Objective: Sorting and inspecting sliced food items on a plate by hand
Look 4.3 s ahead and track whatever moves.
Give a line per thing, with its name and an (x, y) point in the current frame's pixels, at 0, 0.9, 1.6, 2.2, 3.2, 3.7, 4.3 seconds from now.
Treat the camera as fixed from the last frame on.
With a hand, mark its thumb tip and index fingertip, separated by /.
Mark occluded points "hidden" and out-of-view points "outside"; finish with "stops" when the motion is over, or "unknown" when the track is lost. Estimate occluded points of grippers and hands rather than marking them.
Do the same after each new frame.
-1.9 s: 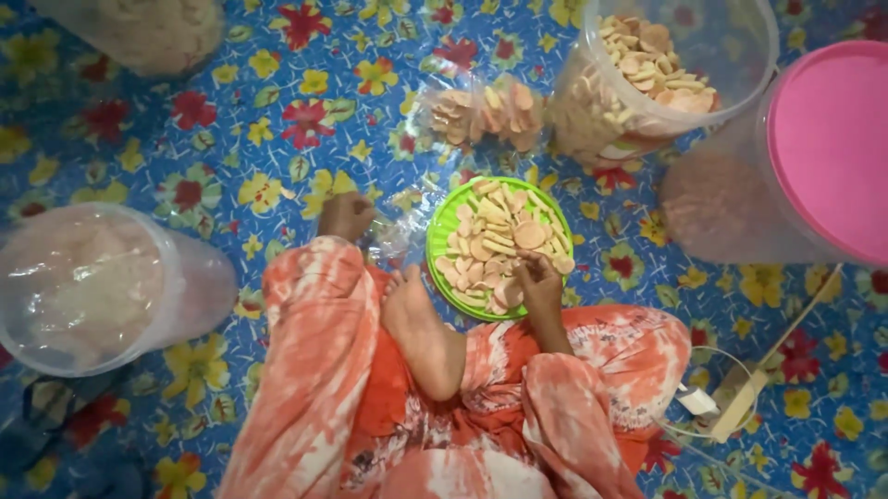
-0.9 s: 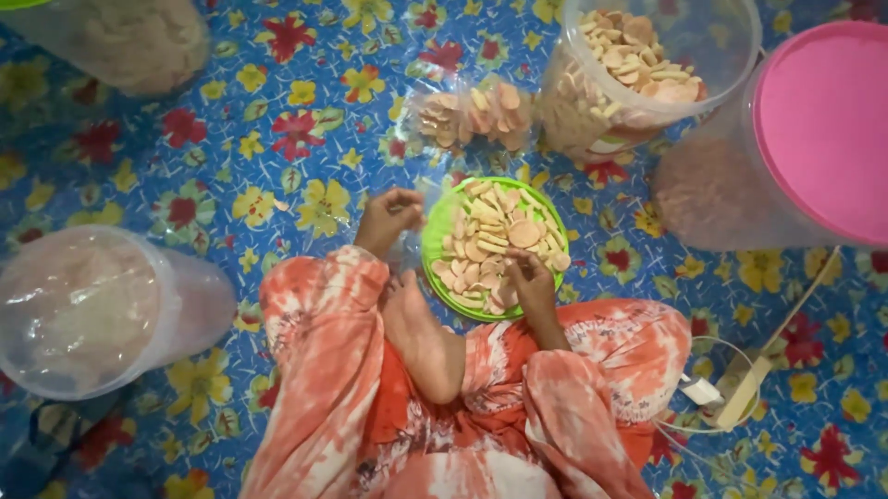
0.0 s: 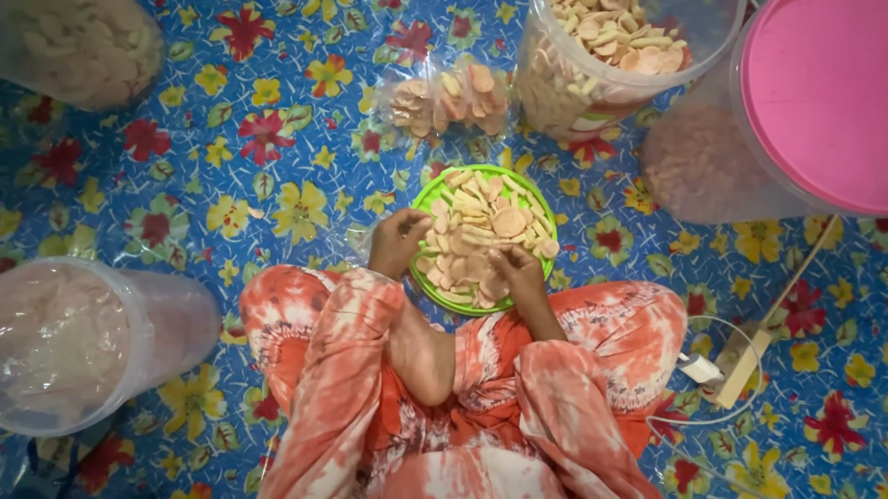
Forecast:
small clear plastic bag: (455, 247) (463, 260) (458, 255) (475, 268) stops
left hand: (430, 221)/(428, 216) (445, 241)/(446, 234) (433, 238)/(433, 224) (482, 261)/(480, 253) (472, 259)/(469, 258) (465, 254)/(466, 245) (476, 255)/(476, 239)
right hand: (490, 252)/(489, 249) (489, 257)/(490, 254) (493, 255)/(493, 246) (477, 264)/(478, 261) (494, 265)/(482, 261) (507, 261)/(496, 256) (494, 256)/(490, 245)

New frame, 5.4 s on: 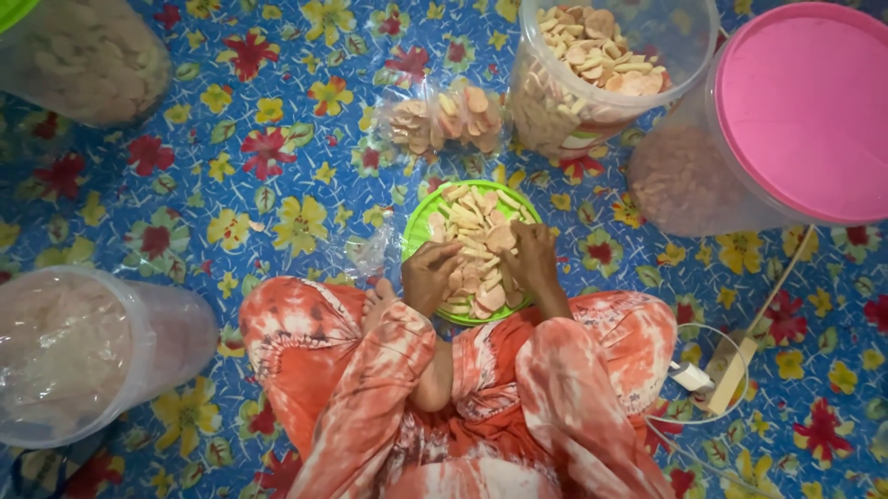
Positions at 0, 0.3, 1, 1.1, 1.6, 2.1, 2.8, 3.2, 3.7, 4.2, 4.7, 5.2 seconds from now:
handful of round pink crackers: (504, 237) (502, 241) (500, 258) (499, 261) (498, 265) (495, 262) (489, 265) (484, 261) (471, 274) (469, 270) (475, 277) (477, 275)
left hand: (463, 259)/(460, 245) (462, 260)/(459, 245) (461, 259)/(461, 245) (462, 260)/(462, 246) (467, 267)/(471, 251) (472, 265)/(474, 248) (480, 276)/(479, 249) (480, 272)/(475, 255) (479, 270)/(473, 244) (459, 255)/(460, 247) (471, 271)/(474, 258) (481, 282)/(476, 253)
right hand: (499, 252)/(511, 227) (499, 255)/(512, 233) (510, 253)/(515, 246) (511, 256)/(513, 249) (511, 255)/(513, 247) (508, 249)/(509, 244) (500, 253)/(502, 243) (485, 274)/(492, 237) (477, 278)/(480, 256) (484, 268)/(481, 267) (489, 266)/(486, 265) (499, 262)/(498, 262)

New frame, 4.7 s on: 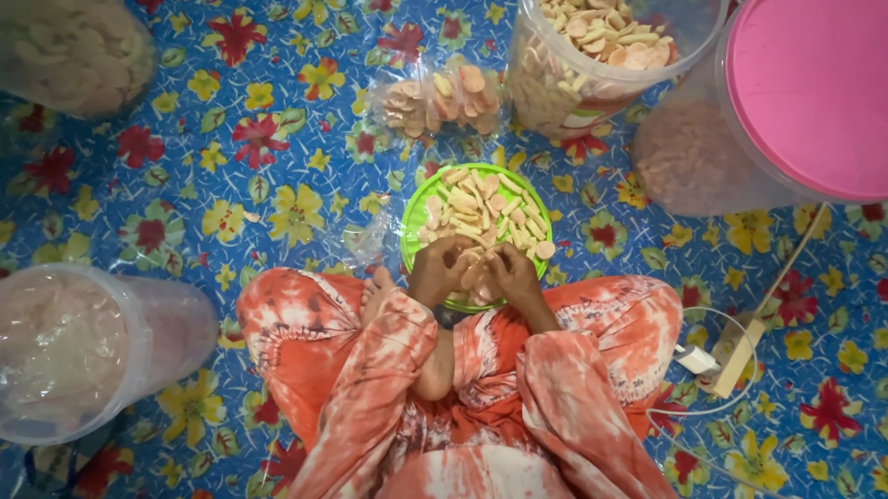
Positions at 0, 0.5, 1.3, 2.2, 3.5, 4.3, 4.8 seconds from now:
small clear plastic bag: (476, 273) (477, 273) (476, 273) (474, 270) (475, 99) (462, 95) (462, 95)
small clear plastic bag: hidden hidden hidden hidden hidden (376, 226) (398, 213)
handful of round pink crackers: (475, 266) (477, 264) (476, 277) (475, 273) (485, 100) hidden hidden
left hand: (471, 260)/(473, 246) (481, 271)/(475, 241) (475, 267)/(476, 256) (470, 253)/(466, 251) (471, 113)/(465, 105) (361, 208)/(361, 196) (393, 207)/(395, 184)
right hand: (489, 254)/(486, 253) (500, 250)/(498, 250) (495, 251)/(489, 254) (485, 251)/(485, 247) (499, 248)/(507, 235) (506, 241)/(504, 233) (503, 248)/(503, 238)

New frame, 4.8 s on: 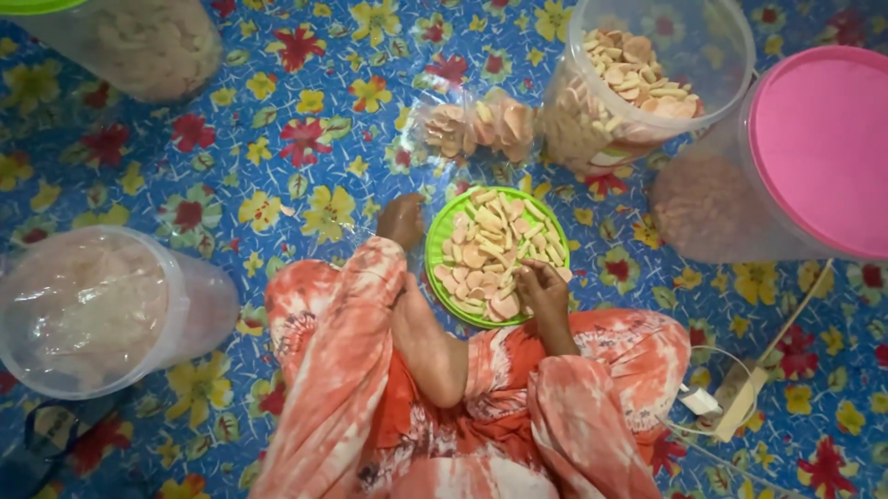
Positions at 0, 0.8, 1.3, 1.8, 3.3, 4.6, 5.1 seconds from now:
small clear plastic bag: (423, 226) (498, 276) (501, 269) (498, 268) (491, 280) (483, 272) (493, 283)
handful of round pink crackers: hidden hidden hidden hidden (504, 302) (502, 300) (518, 273)
left hand: (419, 220)/(424, 199) (505, 264)/(497, 265) (496, 258)/(482, 243) (495, 262)/(463, 225) (482, 263)/(487, 248) (493, 258)/(488, 245) (493, 267)/(491, 255)
right hand: (522, 270)/(523, 260) (508, 270)/(509, 262) (518, 264)/(516, 264) (514, 265)/(513, 259) (510, 280)/(503, 274) (507, 295)/(511, 291) (536, 283)/(531, 276)

